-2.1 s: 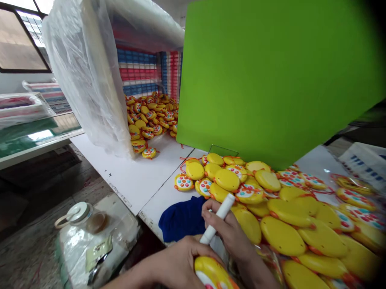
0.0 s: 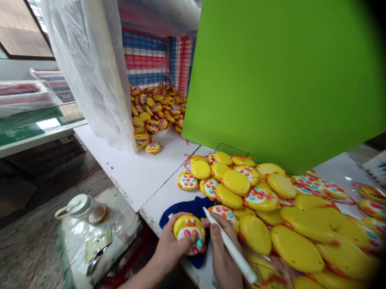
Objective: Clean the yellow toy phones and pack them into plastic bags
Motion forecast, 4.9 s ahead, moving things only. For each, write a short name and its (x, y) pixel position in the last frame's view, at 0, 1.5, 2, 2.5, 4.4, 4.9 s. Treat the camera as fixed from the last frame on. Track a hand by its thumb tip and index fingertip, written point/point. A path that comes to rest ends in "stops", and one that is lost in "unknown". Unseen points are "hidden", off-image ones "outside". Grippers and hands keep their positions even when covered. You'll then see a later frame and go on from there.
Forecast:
white marker pen: (229, 245) (239, 198) (190, 202) (195, 201) (211, 220) (211, 220)
yellow toy phone: (189, 234) (283, 189) stops
yellow toy phone: (153, 148) (153, 148) (151, 145) (164, 154) (208, 193) (201, 192)
left hand: (197, 235)/(189, 218) (200, 196)/(203, 201) (164, 154)/(164, 146) (167, 155)/(166, 151) (220, 213)/(201, 171) (205, 183)/(201, 172)
right hand: (211, 226)/(208, 218) (220, 185)/(220, 195) (191, 209)/(191, 214) (197, 195)/(189, 186) unknown

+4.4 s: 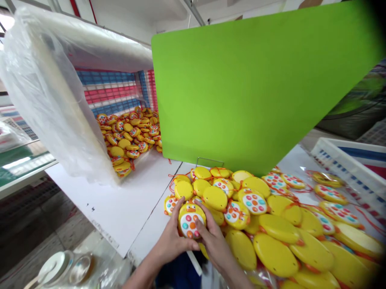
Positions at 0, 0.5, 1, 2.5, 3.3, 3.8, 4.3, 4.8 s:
yellow toy phone: hidden hidden hidden (151, 177) (200, 216) (199, 221) (192, 217) (197, 218)
left hand: (199, 248)/(183, 199) (185, 215)/(182, 201) (195, 225)/(188, 205) (150, 184)/(152, 173) (197, 216)/(195, 196) (212, 244)/(193, 197) (191, 212)/(189, 199) (197, 214)/(194, 206)

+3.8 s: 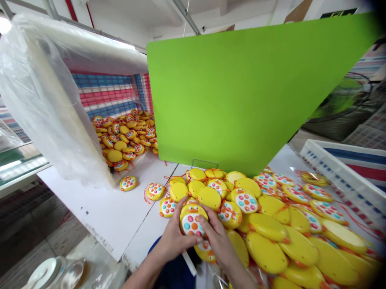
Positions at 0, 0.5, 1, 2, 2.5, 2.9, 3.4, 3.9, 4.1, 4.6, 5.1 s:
yellow toy phone: (194, 222) (186, 217) (191, 219) (303, 236) stops
yellow toy phone: (155, 191) (155, 191) (155, 191) (157, 188) (182, 203) (196, 212) (193, 220) (195, 220) (194, 217) (271, 200) (271, 200)
yellow toy phone: (128, 183) (128, 183) (128, 183) (128, 183) (128, 183) (128, 183) (128, 183) (128, 183) (128, 183) (129, 182) (163, 194)
left hand: (204, 243)/(187, 198) (184, 212)/(183, 199) (191, 213)/(188, 206) (161, 193)/(157, 186) (171, 193)/(184, 199) (180, 202)/(181, 212) (193, 218)/(190, 199) (199, 234)/(189, 200) (198, 231)/(187, 195) (139, 183)/(134, 178) (149, 190)/(162, 186)
right hand: (202, 215)/(198, 206) (188, 233)/(192, 202) unknown

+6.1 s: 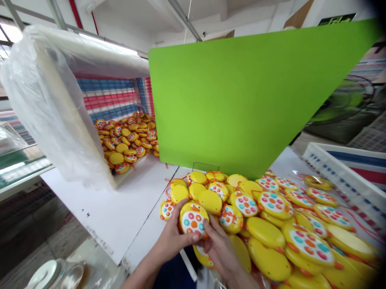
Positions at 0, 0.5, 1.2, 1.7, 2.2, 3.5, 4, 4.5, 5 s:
dark blue cloth: (175, 273) (175, 273) (175, 273) (175, 273) (175, 273) (163, 279) (166, 272) (163, 274) (163, 274)
yellow toy phone: (194, 221) (189, 223) (151, 208) (166, 233) (161, 234) (151, 248) (152, 246) (152, 246) (162, 236)
yellow toy phone: (203, 254) (203, 254) (203, 254) (199, 245) hidden (205, 251) stops
left hand: (200, 237)/(188, 200) (186, 217)/(186, 204) (155, 214)/(146, 194) (167, 225)/(167, 218) (164, 228)/(161, 223) (159, 238)/(158, 230) (156, 237)/(155, 232) (155, 237)/(156, 230) (169, 236)/(164, 216)
right hand: (204, 219)/(200, 207) (205, 219)/(196, 209) (205, 218)/(200, 212) (201, 262)/(189, 246) (193, 231)/(186, 224) (174, 245)/(164, 248) (183, 239)/(175, 241) (185, 233)/(176, 232) (187, 226)/(179, 221)

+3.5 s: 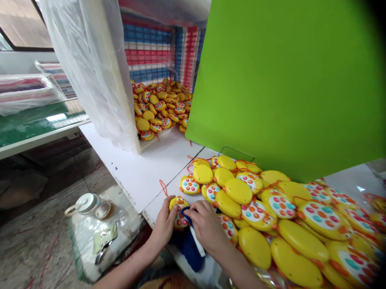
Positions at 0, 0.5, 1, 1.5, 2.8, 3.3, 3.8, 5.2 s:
white marker pen: (197, 241) (197, 241) (197, 241) (197, 241) (197, 241) (199, 226) stops
dark blue cloth: (189, 242) (191, 237) (190, 239) (190, 239) (190, 239) (190, 239) (198, 228) (195, 239)
yellow toy phone: (179, 213) (178, 211) (178, 210) (194, 206) (169, 192) (159, 194) (159, 200) (176, 221)
left hand: (179, 204)/(178, 198) (176, 202)/(174, 198) (175, 202)/(175, 196) (193, 207)/(188, 187) (170, 186)/(167, 180) (160, 189)/(158, 182) (160, 193)/(158, 187) (186, 226)/(177, 210)
right hand: (193, 214)/(182, 214) (201, 212)/(192, 211) (204, 208)/(195, 204) (211, 203)/(201, 196) (207, 209)/(201, 205) (199, 214)/(188, 210) (170, 221)/(164, 221) (182, 206)/(181, 209)

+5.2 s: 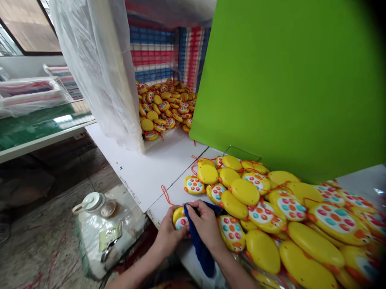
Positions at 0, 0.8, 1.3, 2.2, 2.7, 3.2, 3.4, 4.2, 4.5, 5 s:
white marker pen: (204, 224) (204, 224) (204, 224) (234, 220) (317, 215) (286, 228) (285, 229) (281, 231) stops
yellow toy phone: (182, 221) (172, 208) (161, 195) (210, 237) (232, 274) (215, 228) stops
left hand: (192, 226)/(182, 210) (180, 212)/(171, 199) (166, 197)/(158, 183) (211, 253)/(216, 236) (235, 277)/(236, 265) (225, 231)/(217, 211) stops
right hand: (187, 205)/(187, 209) (188, 206)/(188, 206) (207, 204)/(203, 202) (234, 216)/(228, 219) (286, 198)/(279, 197) (250, 217)/(245, 215) (250, 217)/(245, 218) (240, 218)/(238, 222) (241, 216)/(240, 219) (238, 217)/(238, 221)

